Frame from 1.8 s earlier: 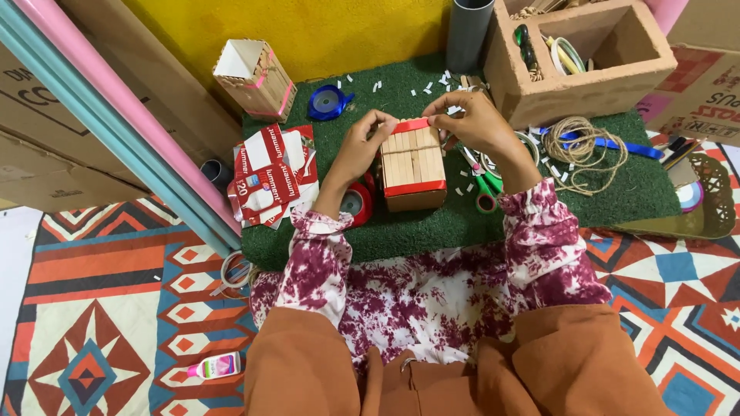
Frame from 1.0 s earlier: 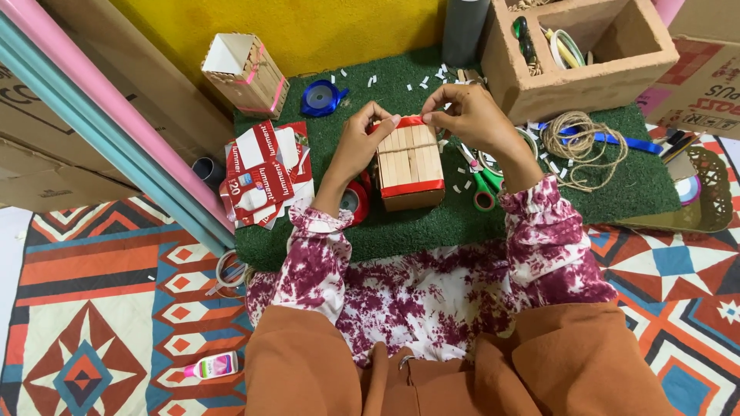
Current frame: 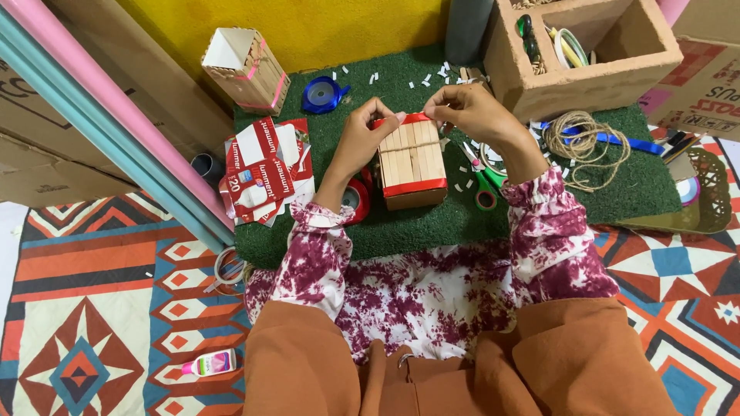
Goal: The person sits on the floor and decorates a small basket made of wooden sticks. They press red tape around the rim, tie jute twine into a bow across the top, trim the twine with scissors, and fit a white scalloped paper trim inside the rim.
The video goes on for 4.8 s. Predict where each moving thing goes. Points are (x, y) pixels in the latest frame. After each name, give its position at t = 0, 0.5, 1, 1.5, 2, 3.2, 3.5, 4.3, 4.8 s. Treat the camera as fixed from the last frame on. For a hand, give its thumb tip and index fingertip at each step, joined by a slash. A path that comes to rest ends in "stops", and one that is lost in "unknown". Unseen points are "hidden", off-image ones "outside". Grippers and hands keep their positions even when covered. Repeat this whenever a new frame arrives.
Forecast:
strip of red ribbon: (407, 118) (407, 119) (405, 117) (405, 120) (405, 119) (384, 119) (392, 116) (398, 129) (398, 129)
green-handled scissors: (484, 178) (484, 178) (484, 178) (484, 178) (484, 178) (484, 178) (484, 178) (517, 185) (605, 169)
left hand: (402, 121)/(397, 122) (401, 119)/(395, 122) (400, 118)/(392, 126) (401, 120)/(395, 123) (390, 122)/(390, 118) (379, 121)/(384, 112) (384, 121)/(388, 113) (499, 170)/(508, 161) (524, 178)/(524, 173)
right hand: (432, 111)/(428, 114) (424, 125)/(422, 114) (423, 110)/(420, 109) (431, 111)/(426, 126) (434, 112)/(434, 124) (448, 102)/(440, 104) (489, 149)/(493, 145) (533, 202)/(535, 176) (583, 184)/(600, 156)

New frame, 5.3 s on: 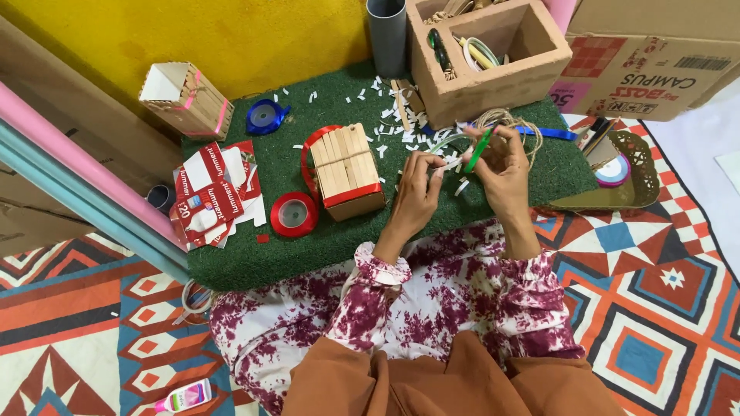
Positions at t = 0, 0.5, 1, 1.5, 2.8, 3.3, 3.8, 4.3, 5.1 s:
green-handled scissors: (479, 149) (479, 155) (485, 161) (485, 161) (463, 160) (461, 156) (454, 160) (440, 172) (400, 205)
left hand: (440, 168)/(443, 167) (451, 170)/(442, 170) (457, 177)/(452, 171) (450, 174)/(453, 169) (426, 159)/(426, 156) (423, 155)/(428, 153) (422, 156)/(425, 155) (439, 171)/(444, 169) (283, 185)/(280, 173)
right hand: (461, 154)/(483, 129) (465, 160)/(487, 140) (473, 167)/(496, 147) (472, 167)/(496, 150) (492, 172)/(472, 137) (492, 161)/(473, 141) (474, 176)/(475, 156) (448, 164)/(444, 167) (336, 214)/(364, 173)

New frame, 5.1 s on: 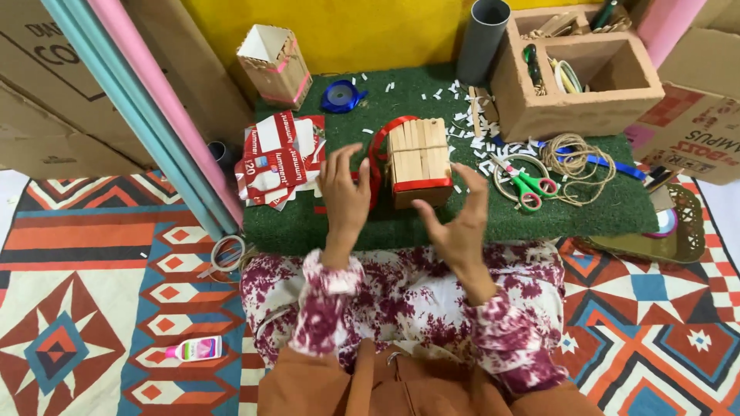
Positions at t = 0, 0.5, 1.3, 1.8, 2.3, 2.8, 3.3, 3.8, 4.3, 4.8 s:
strip of red ribbon: (378, 136) (359, 119) (429, 164) (422, 176) (430, 156) (428, 164) (426, 177) (427, 160) (428, 169) (431, 162)
left hand: (366, 158)/(362, 147) (356, 118)/(357, 119) (409, 173)/(408, 175) (421, 162)/(434, 180) (431, 154)/(430, 160) (436, 159)/(442, 163) (450, 167)/(449, 167) (439, 157)/(436, 162) (439, 164)/(440, 169) (432, 160)/(436, 165)
right hand: (412, 195)/(453, 161) (389, 196)/(439, 153) (455, 163)/(491, 130) (431, 173)/(478, 124) (461, 161)/(457, 159) (462, 162)/(458, 161) (461, 158)/(462, 159) (490, 154)/(486, 136) (459, 161)/(454, 163) (480, 164)/(483, 153)

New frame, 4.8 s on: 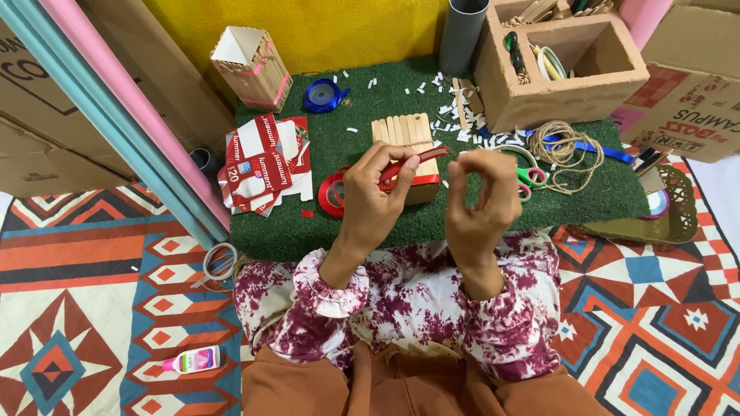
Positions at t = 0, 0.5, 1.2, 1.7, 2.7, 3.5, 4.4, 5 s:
strip of red ribbon: (416, 158) (411, 171) (414, 177) (414, 178) (413, 179) (411, 179) (399, 163) (402, 180)
left hand: (414, 157)/(418, 161) (417, 163)/(422, 164) (418, 170)/(423, 170) (421, 171)/(425, 168) (419, 171)/(423, 169) (417, 171)/(424, 164) (393, 165)/(400, 171) (405, 172)/(413, 173)
right hand: (462, 159)/(465, 147) (428, 162)/(428, 159) (432, 163)/(428, 170) (434, 163)/(430, 167) (436, 162)/(431, 167) (430, 164)/(429, 170) (467, 152)/(467, 159) (424, 166)/(425, 169)

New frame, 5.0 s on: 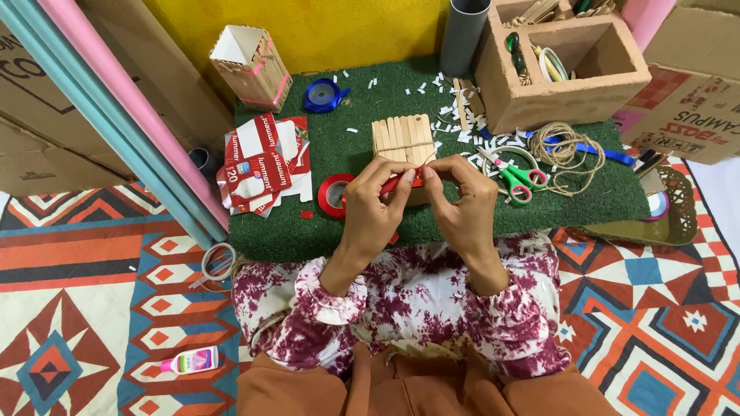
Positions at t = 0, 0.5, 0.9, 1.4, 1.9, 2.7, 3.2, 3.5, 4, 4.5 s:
strip of red ribbon: (405, 180) (402, 170) (409, 174) (410, 184) (418, 101) (416, 106) (414, 111) stops
left hand: (408, 172)/(416, 174) (394, 173)/(403, 176) (399, 177)/(408, 181) (416, 188)/(419, 180) (411, 103)/(409, 103) (410, 108)/(406, 111) (406, 112)/(404, 115) stops
right hand: (427, 167)/(427, 170) (452, 161)/(447, 159) (439, 163)/(434, 153) (440, 176)/(436, 176) (442, 94)/(444, 104) (450, 94)/(444, 93) (436, 105)/(430, 103) (434, 108)/(428, 105) (426, 115)/(425, 106) (426, 110)/(421, 106)

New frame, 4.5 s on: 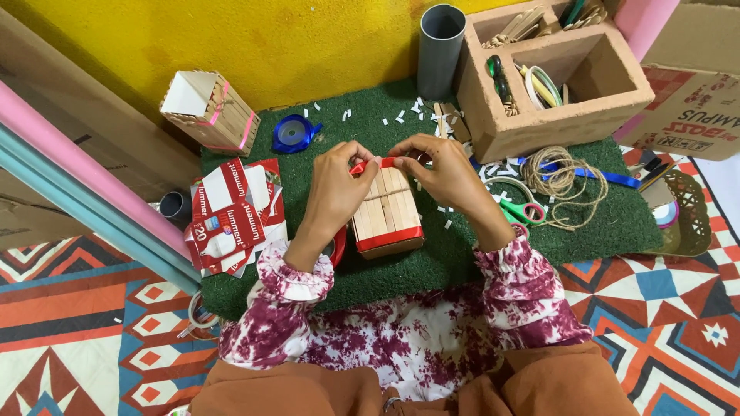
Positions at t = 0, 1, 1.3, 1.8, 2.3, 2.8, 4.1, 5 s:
wooden stick basket with red trim and twine: (386, 209) (390, 239) (389, 240) (390, 243) (396, 244) stops
strip of red ribbon: (380, 163) (393, 200) (392, 208) (391, 215) (390, 224) (394, 229) (393, 232) (393, 219)
green-handled scissors: (512, 210) (512, 210) (512, 210) (512, 210) (512, 210) (512, 210) (504, 211) (506, 231)
left hand: (373, 165)/(372, 167) (384, 199)/(387, 196) (385, 207)/(386, 203) (385, 213)/(385, 210) (408, 219)/(402, 216) (419, 228)/(412, 222) (418, 229)/(413, 226) (414, 217)/(419, 201)
right hand: (399, 163)/(393, 158) (411, 200)/(407, 179) (422, 205)/(412, 187) (413, 208)/(411, 195) (430, 212)/(424, 196) (430, 225)/(425, 221) (515, 233)/(520, 220) (509, 252)/(530, 218)

